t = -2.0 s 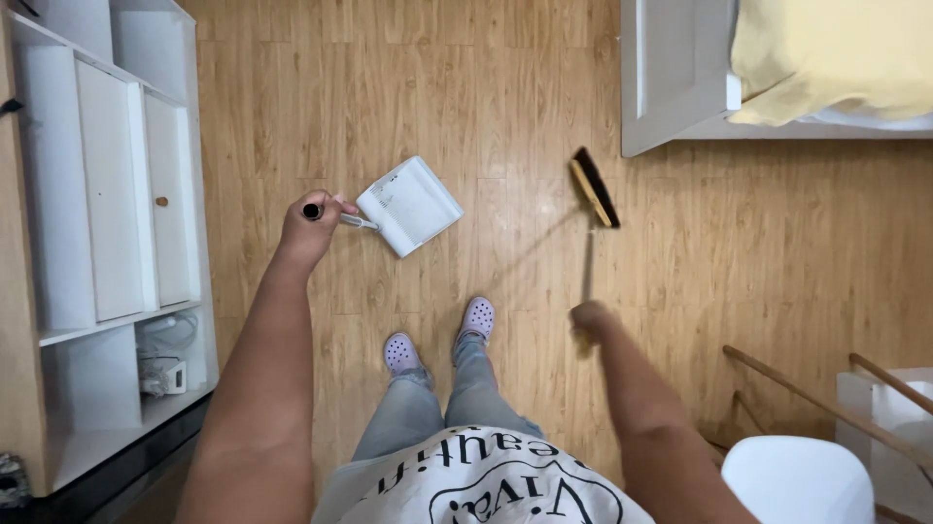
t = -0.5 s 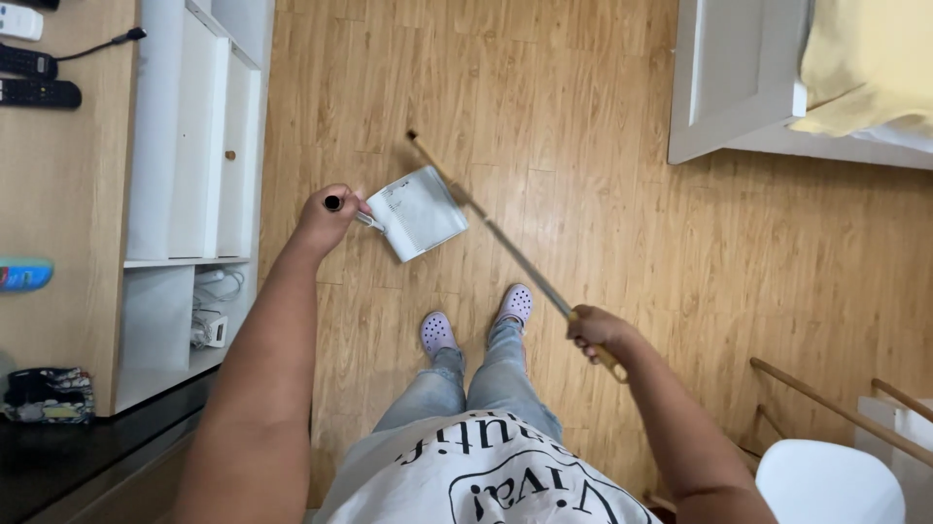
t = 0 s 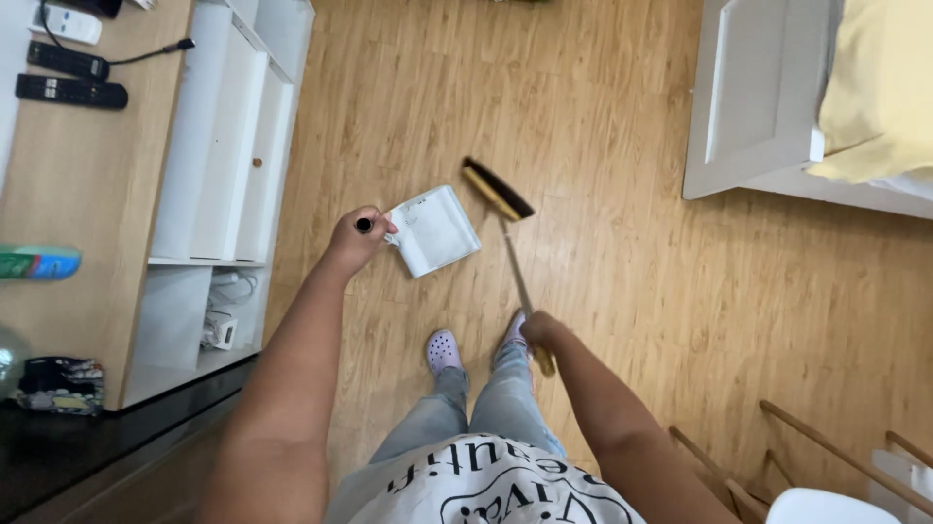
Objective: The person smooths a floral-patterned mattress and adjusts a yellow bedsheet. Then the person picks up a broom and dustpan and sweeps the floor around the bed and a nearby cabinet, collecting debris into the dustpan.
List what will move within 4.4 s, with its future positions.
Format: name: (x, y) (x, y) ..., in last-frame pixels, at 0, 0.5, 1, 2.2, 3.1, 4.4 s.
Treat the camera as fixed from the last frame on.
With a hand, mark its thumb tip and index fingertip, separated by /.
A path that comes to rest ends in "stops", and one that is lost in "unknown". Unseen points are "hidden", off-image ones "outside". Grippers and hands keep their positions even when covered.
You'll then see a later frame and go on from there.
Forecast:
white long-handled dustpan: (430, 231) (410, 228) (353, 219) (296, 291) (317, 293) (368, 174)
yellow broom with black bristles: (506, 233) (532, 171) (429, 232) (378, 232) (351, 214) (475, 89)
left hand: (385, 220)/(383, 233) (323, 203)/(327, 224) (280, 215)/(286, 234) (216, 335)/(231, 349) (252, 330)/(264, 343) (303, 248)/(319, 256)
right hand: (527, 331)/(530, 338) (576, 269)/(581, 269) (500, 318)/(503, 318) (516, 286)/(515, 281) (477, 254)/(480, 252) (527, 138)/(533, 140)

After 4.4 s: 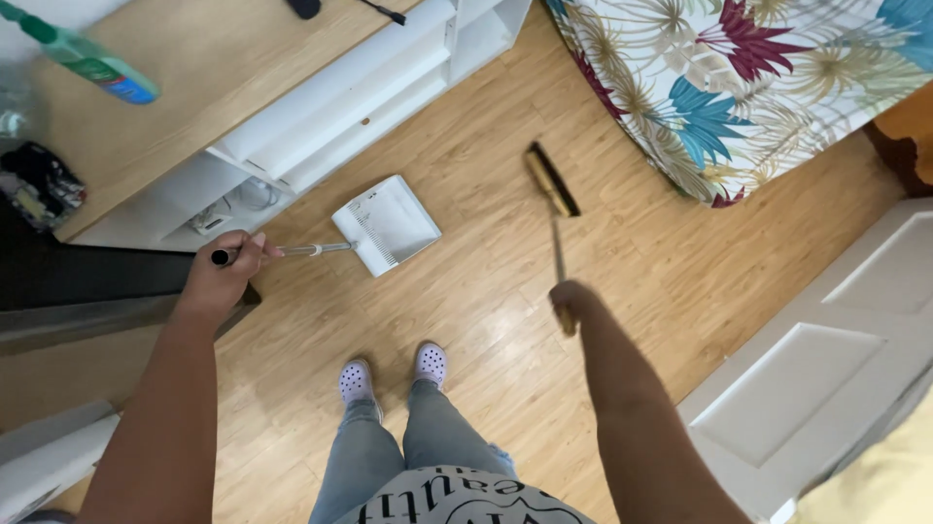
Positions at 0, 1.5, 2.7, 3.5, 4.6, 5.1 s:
white long-handled dustpan: (383, 227) (292, 213) (295, 210) (272, 230) (306, 251) (278, 268)
yellow broom with black bristles: (555, 223) (494, 161) (444, 179) (463, 203) (491, 220) (370, 264)
left hand: (263, 238)/(270, 254) (171, 225)/(185, 243) (170, 228)/(183, 243) (144, 235)/(160, 254) (158, 277)/(173, 292) (134, 289)/(147, 302)
right hand: (553, 298)/(555, 305) (526, 250)/(528, 259) (484, 276)/(486, 279) (475, 304)/(481, 310) (514, 324)/(521, 320) (479, 363)/(481, 356)

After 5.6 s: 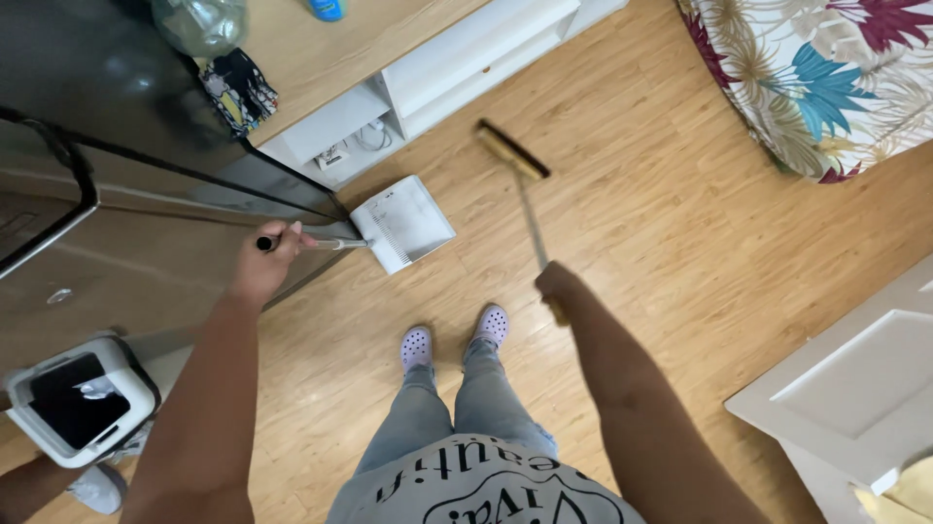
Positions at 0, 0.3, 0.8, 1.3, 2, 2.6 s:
yellow broom with black bristles: (525, 199) (447, 235) (579, 237) (452, 250) (453, 259) (575, 202)
right hand: (539, 285)/(542, 294) (506, 341)/(507, 340) (563, 327)/(566, 335) (527, 376)/(530, 372) (490, 376)/(495, 371) (563, 294)/(568, 301)

